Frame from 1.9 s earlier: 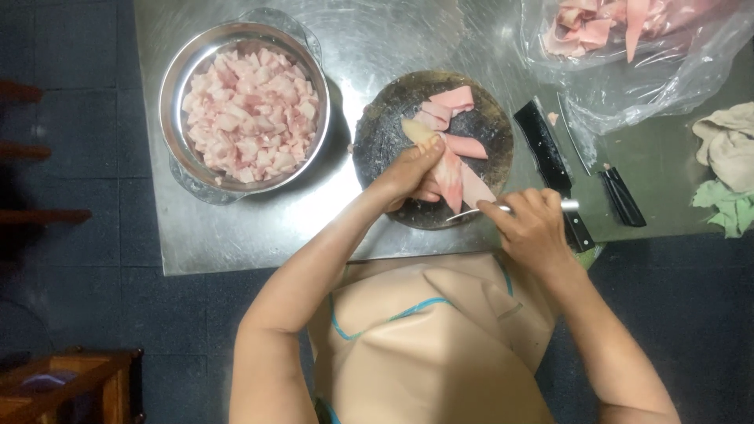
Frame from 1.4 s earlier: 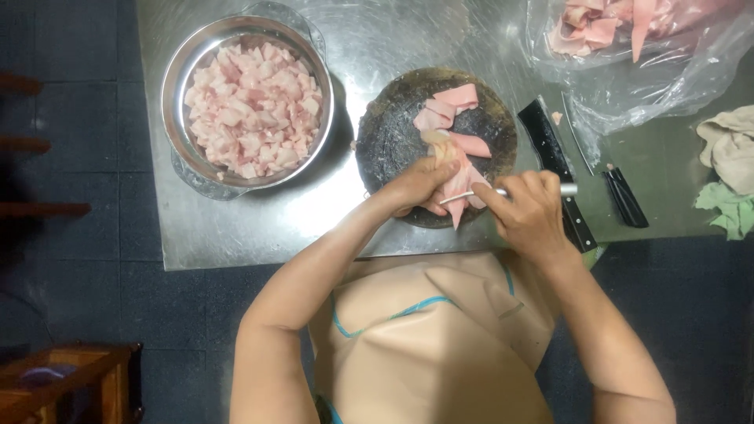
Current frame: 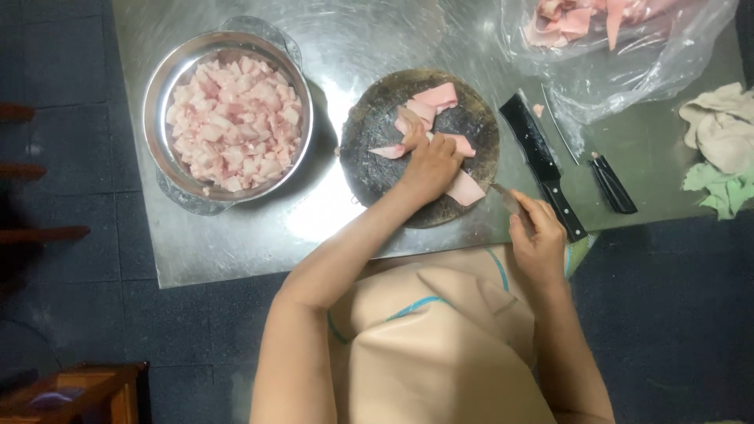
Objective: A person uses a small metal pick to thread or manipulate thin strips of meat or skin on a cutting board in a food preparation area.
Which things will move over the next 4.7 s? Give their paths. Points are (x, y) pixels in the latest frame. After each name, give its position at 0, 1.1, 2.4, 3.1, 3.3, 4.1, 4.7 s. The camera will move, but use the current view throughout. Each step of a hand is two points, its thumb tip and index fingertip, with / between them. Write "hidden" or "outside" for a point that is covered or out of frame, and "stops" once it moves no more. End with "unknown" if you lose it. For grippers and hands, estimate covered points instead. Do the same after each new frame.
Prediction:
small metal scraping knife: (514, 205) (499, 167) (487, 212) (502, 197) (498, 180) (497, 182) (509, 166)
broad pale pork skin piece: (464, 187) (451, 193) (418, 156) (432, 192) (443, 196) (446, 187) (455, 185)
left hand: (453, 161)/(456, 158) (457, 165)/(451, 174) (413, 128)/(416, 140) (444, 164)/(437, 171) (448, 163)/(441, 175) (442, 161)/(440, 172) (461, 163)/(454, 170)
right hand: (516, 215)/(513, 193) (483, 171)/(470, 166) (490, 218)/(483, 204) (486, 201)/(472, 196) (479, 184)/(466, 178) (480, 182)/(466, 178) (489, 169)/(477, 165)

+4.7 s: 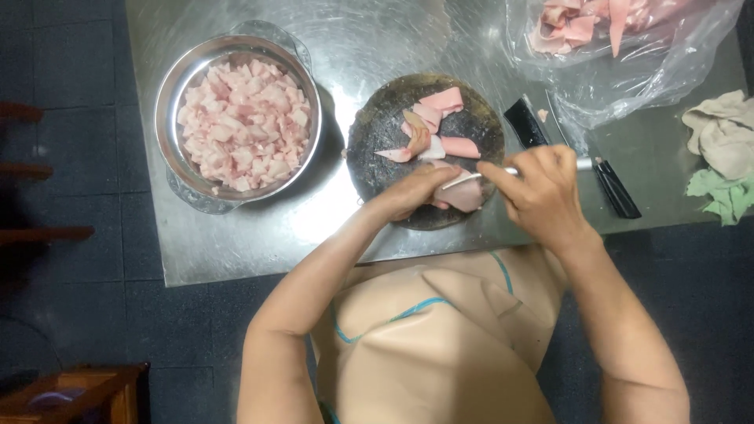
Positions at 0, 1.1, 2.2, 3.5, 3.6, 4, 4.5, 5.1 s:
small metal scraping knife: (512, 171) (511, 188) (532, 175) (501, 195) (502, 184) (519, 185) (501, 164) (503, 173)
broad pale pork skin piece: (459, 190) (452, 189) (427, 158) (451, 170) (463, 171) (482, 198) (452, 187) (458, 175)
left hand: (465, 168)/(458, 175) (459, 166)/(454, 172) (431, 163)/(431, 162) (445, 144)/(454, 148) (458, 156)/(460, 159) (453, 211)/(466, 190) (451, 150)/(475, 182) (414, 147)/(474, 146)
right hand: (493, 174)/(481, 169) (493, 193)/(483, 189) (523, 178)/(501, 177) (483, 205)/(489, 175) (472, 200)/(487, 165) (490, 199)/(528, 203) (503, 177)/(494, 152) (489, 171)/(486, 164)

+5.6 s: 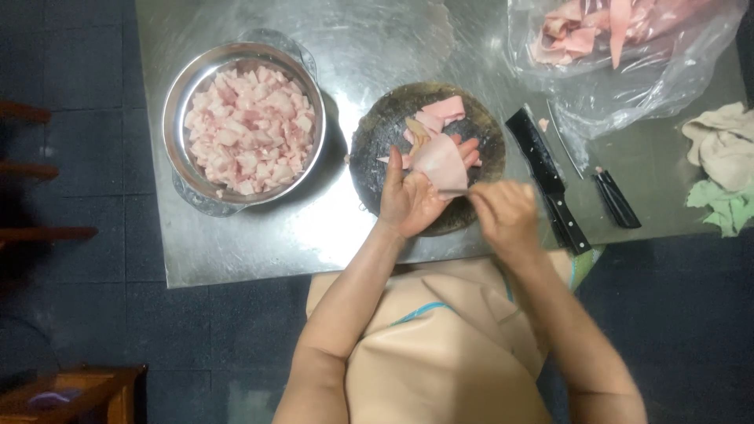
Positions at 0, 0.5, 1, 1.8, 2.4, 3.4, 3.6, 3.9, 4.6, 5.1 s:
small metal scraping knife: (483, 193) (469, 199) (461, 191) (455, 182) (464, 151) (515, 197) (531, 192) (521, 179) (499, 176) (498, 166)
broad pale pork skin piece: (442, 164) (431, 165) (421, 164) (402, 159) (410, 167) (424, 145) (401, 146) stops
pink pork skin piece: (474, 159) (474, 159) (474, 159) (474, 159) (474, 159) (474, 159) (474, 159) (469, 157) (443, 185) (447, 186)
left hand: (389, 145)/(459, 136) (365, 143)/(453, 129) (359, 146)/(449, 123) (346, 139)/(436, 113) (354, 147)/(443, 115) (435, 134)/(430, 146) (396, 125)/(390, 95) (475, 166)/(479, 151) (451, 151)/(448, 167) (441, 159)/(443, 171)
right hand: (473, 194)/(470, 192) (460, 200)/(457, 198) (453, 195)/(451, 192) (446, 185)/(446, 187) (459, 154)/(455, 155) (513, 195)/(515, 183) (517, 207)/(531, 183) (497, 187)/(510, 164) (494, 184)/(485, 172) (482, 175)/(469, 164)

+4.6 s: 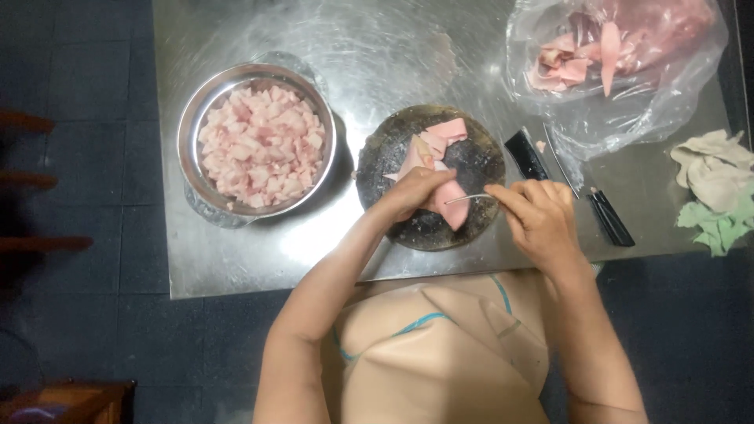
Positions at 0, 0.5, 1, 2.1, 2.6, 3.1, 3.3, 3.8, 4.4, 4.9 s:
small metal scraping knife: (504, 196) (503, 185) (503, 202) (514, 189) (507, 217) (506, 220) (499, 206) (501, 184) (490, 182) (510, 192)
pink pork skin piece: (450, 203) (453, 204) (444, 194) (451, 207) (441, 194) (441, 193) (445, 192) (466, 182) (464, 206) (467, 205)
left hand: (456, 171)/(453, 185) (446, 178)/(447, 189) (444, 174)/(449, 178) (457, 179)/(452, 204) (473, 168)/(467, 186) (448, 160)/(453, 169) (453, 157)/(457, 166) (457, 163)/(464, 162) (483, 204)/(478, 221) (473, 190)/(477, 193)
right hand: (499, 203)/(490, 191) (488, 194)/(475, 183) (493, 214)/(483, 205) (498, 196)/(489, 188) (497, 225)/(486, 219) (496, 223)/(487, 219) (493, 209)/(482, 202) (470, 194)/(477, 192) (483, 198)/(482, 178) (493, 197)/(486, 191)

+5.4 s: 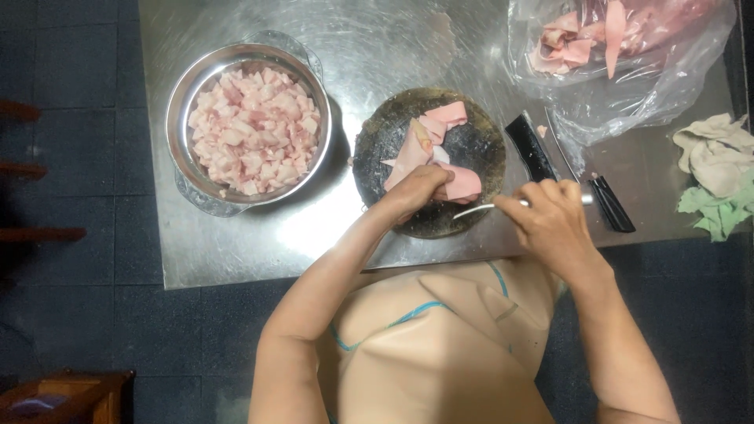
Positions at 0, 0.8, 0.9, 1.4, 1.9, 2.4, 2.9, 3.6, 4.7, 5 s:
small metal scraping knife: (522, 203) (516, 202) (522, 197) (522, 191) (541, 194) (604, 69) (565, 54) (609, 40) (575, 85) (578, 154)
broad pale pork skin piece: (408, 159) (408, 159) (408, 159) (408, 159) (408, 159) (408, 159) (408, 159) (408, 159) (408, 159) (412, 139)
pink pork skin piece: (461, 184) (454, 188) (452, 191) (451, 197) (438, 166) (414, 145) (414, 145) (414, 145) (414, 145) (422, 146)
bunch of pork skin scraps: (564, 44) (564, 44) (564, 44) (564, 44) (564, 44) (564, 44) (572, 37) (614, 34) (560, 79) (549, 148)
left hand: (455, 174)/(455, 182) (446, 181)/(440, 194) (442, 187)/(441, 199) (452, 181)/(449, 196) (440, 164)/(422, 173) (393, 181)/(389, 159) (393, 185)/(388, 164) (394, 182)/(388, 163) (402, 182)/(390, 157) (411, 180)/(407, 143)
right hand: (506, 207)/(498, 202) (502, 205)/(492, 203) (507, 204)/(498, 198) (507, 197)/(496, 190) (515, 191)/(516, 178) (594, 87)/(618, 51) (537, 74)/(556, 27) (603, 55)/(609, 40) (564, 92)/(570, 73) (536, 156)/(548, 141)

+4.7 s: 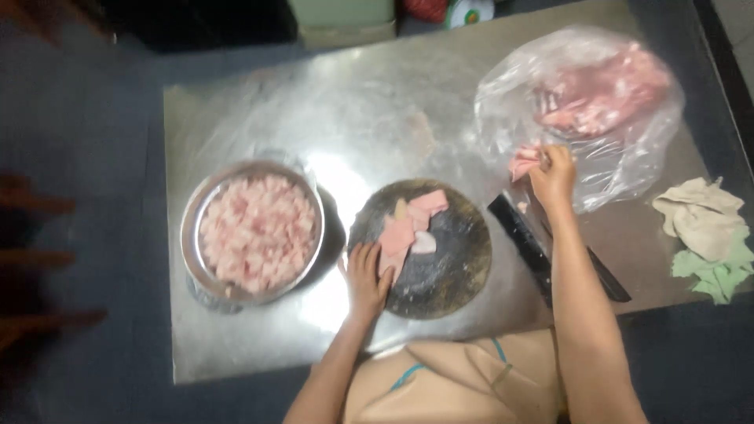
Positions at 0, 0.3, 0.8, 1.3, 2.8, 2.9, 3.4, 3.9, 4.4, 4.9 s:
small metal scraping knife: (544, 163) (550, 236) (544, 281) (478, 279) (511, 299) (512, 299) (461, 291) (486, 303) (480, 286) (481, 283)
broad pale pork skin piece: (392, 257) (390, 239) (406, 235) hidden (387, 277) stops
pink pork skin piece: (398, 233) (405, 235) (425, 222) (433, 206) (406, 224) stops
small white pork skin piece: (423, 243) (423, 243) (425, 251) (426, 228) (410, 245) stops
bunch of pork skin scraps: (527, 161) (514, 239) (513, 286) (463, 291) (450, 300) stops
narrow fatty pork skin strip: hidden hidden hidden hidden (438, 282) (436, 285) (438, 268) (422, 280) (445, 302) (441, 299)
left hand: (393, 267)/(379, 244) (403, 262)/(394, 230) (408, 246)/(419, 219) (424, 226)/(431, 217) (434, 260)/(443, 262) (433, 256)/(443, 259) (437, 252)/(467, 257) (429, 259)/(434, 265) (447, 277)/(447, 288) (442, 273)/(445, 285)
right hand: (536, 169)/(537, 153) (512, 238)/(520, 224) (512, 281)/(522, 268) (458, 284)/(464, 265) (488, 302)/(501, 272) (484, 304)/(494, 276) (439, 305)/(454, 276) (489, 312)/(483, 292) (471, 290)/(455, 285) (468, 287)/(457, 282)

